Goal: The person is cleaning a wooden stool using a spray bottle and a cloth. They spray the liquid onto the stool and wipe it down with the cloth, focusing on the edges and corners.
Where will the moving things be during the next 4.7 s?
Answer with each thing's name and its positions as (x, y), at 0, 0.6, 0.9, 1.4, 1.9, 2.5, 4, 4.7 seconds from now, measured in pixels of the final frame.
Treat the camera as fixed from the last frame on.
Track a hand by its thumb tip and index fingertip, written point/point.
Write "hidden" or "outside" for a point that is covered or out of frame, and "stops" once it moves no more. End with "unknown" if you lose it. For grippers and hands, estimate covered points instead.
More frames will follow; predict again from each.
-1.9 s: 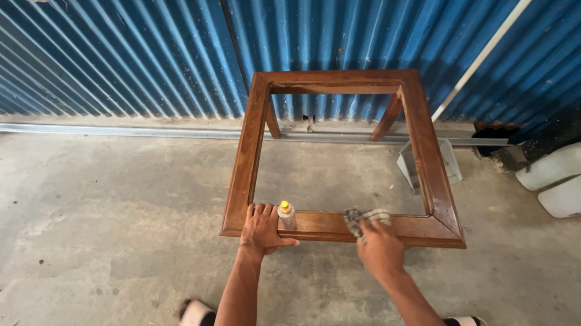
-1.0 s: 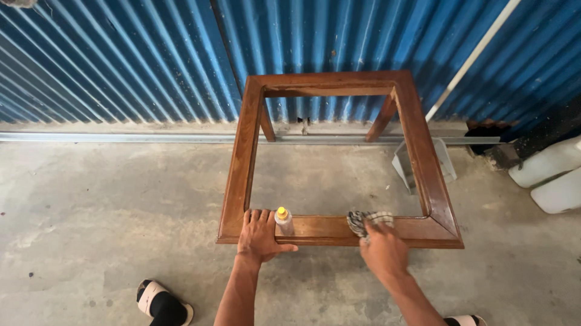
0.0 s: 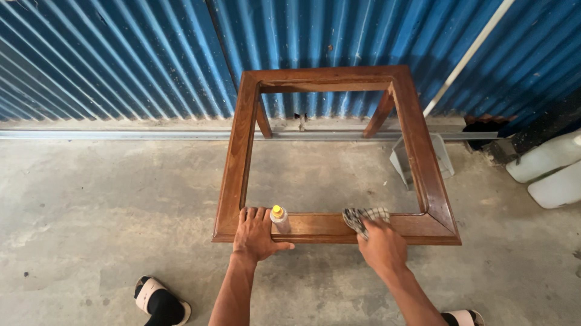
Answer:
checkered cloth: (364, 218) (355, 213) (353, 224) (347, 223) (340, 221) (344, 219) (320, 222) (327, 218)
right hand: (359, 237)/(364, 219) (351, 232)/(355, 217) (352, 247)/(356, 229) (348, 246)/(347, 226) (338, 244)/(340, 223) (340, 239)/(343, 222) (319, 246)/(318, 225) (324, 240)/(326, 221)

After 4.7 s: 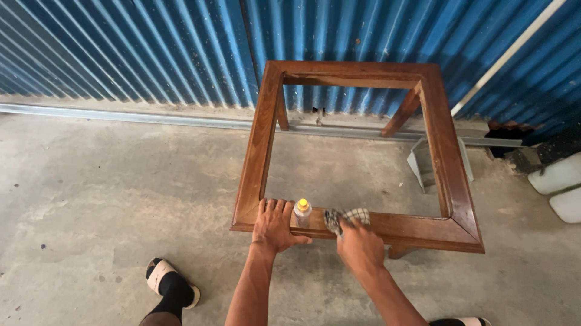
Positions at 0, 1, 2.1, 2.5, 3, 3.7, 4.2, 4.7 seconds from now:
checkered cloth: (344, 218) (359, 217) (368, 217) (375, 224) (379, 224) (378, 218) (380, 217) (375, 220)
right hand: (340, 239)/(343, 221) (356, 239)/(358, 220) (365, 238)/(368, 219) (372, 246)/(373, 225) (378, 243)/(381, 224) (374, 237)/(377, 219) (376, 236)/(379, 217) (371, 238)/(374, 220)

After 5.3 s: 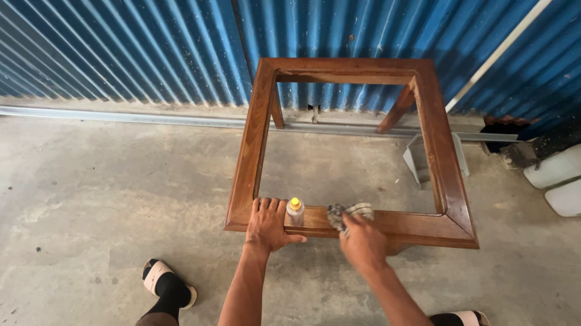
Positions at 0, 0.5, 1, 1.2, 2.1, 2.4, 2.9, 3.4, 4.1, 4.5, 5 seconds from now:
checkered cloth: (348, 214) (338, 211) (332, 210) (325, 216) (332, 208) (344, 214) (353, 219) (361, 220) (374, 212) (379, 218) (385, 220)
right hand: (343, 233)/(345, 214) (331, 231)/(333, 212) (326, 230)/(325, 207) (319, 238)/(315, 213) (326, 224)/(325, 205) (344, 237)/(343, 217) (354, 242)/(353, 222) (361, 242)/(359, 220) (371, 231)/(372, 211) (380, 238)/(379, 219) (387, 242)/(386, 223)

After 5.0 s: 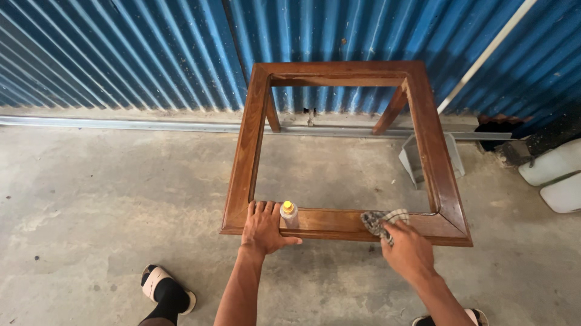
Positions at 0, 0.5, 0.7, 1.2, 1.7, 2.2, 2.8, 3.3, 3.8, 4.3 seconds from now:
checkered cloth: (382, 221) (384, 221) (376, 215) (356, 215) (334, 211) (324, 213) (362, 212) (394, 220) (410, 221) (442, 214)
small clear spray bottle with gold nozzle: (290, 215) (290, 215) (290, 215) (290, 215) (290, 215) (290, 215) (320, 239) (352, 254) (368, 258) (433, 222)
left hand: (301, 244)/(278, 204) (301, 244)/(278, 203) (301, 243)/(278, 202) (303, 244)/(279, 202) (303, 244)/(283, 201) (307, 220)/(282, 182) (332, 218)/(329, 191) (370, 226)/(372, 197) (382, 232)/(382, 202) (433, 215)/(440, 192)
right hand: (384, 242)/(382, 223) (385, 241)/(383, 223) (370, 233)/(370, 214) (352, 237)/(355, 218) (329, 231)/(329, 213) (318, 235)/(313, 213) (373, 212)/(360, 207) (406, 217)/(395, 214) (422, 218)/(414, 217) (452, 213)/(442, 209)

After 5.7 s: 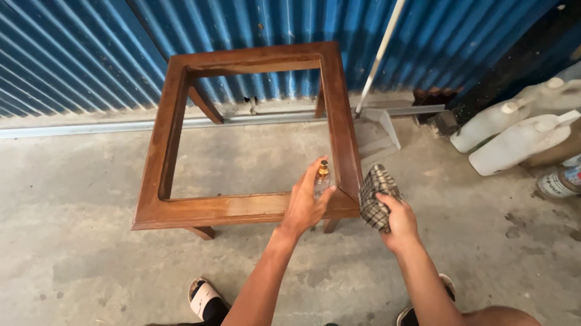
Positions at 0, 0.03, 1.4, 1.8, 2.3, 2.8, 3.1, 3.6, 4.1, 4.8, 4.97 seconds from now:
checkered cloth: (378, 197) (380, 199) (352, 183) (356, 184) (355, 179) (350, 174) (347, 181) (346, 179) (345, 179) (347, 161) (340, 162)
small clear spray bottle with gold nozzle: (322, 183) (323, 184) (312, 193) (312, 191) (312, 191) (312, 188) stops
left hand: (332, 189)/(323, 157) (334, 188)/(324, 157) (323, 185)/(314, 188) (325, 185)/(314, 187) (324, 185)/(313, 188) (328, 186)/(310, 179) (328, 187)/(315, 182) (328, 184)/(311, 176) stops
right hand: (381, 195)/(376, 189) (380, 196)/(376, 189) (348, 201)/(349, 186) (355, 202)/(354, 187) (353, 197)/(354, 182) (349, 193)/(349, 176) (348, 201)/(345, 183) (346, 198)/(343, 181) (344, 198)/(343, 182) (345, 177)/(344, 162) (339, 180)/(337, 164)

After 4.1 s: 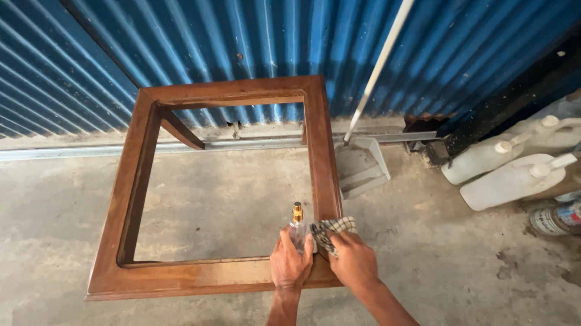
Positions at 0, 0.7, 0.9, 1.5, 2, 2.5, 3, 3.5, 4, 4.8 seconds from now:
checkered cloth: (331, 229) (334, 206) (326, 208) (327, 211) (324, 199) (323, 192) (324, 183) (323, 178) (321, 174) (329, 174)
right hand: (330, 251)/(328, 232) (332, 225)/(331, 207) (324, 229)/(323, 210) (327, 234)/(323, 212) (324, 221)/(322, 203) (321, 211)/(319, 195) (320, 199)/(320, 186) (318, 194)/(319, 183) (318, 192)/(317, 180) (327, 189)/(326, 175)

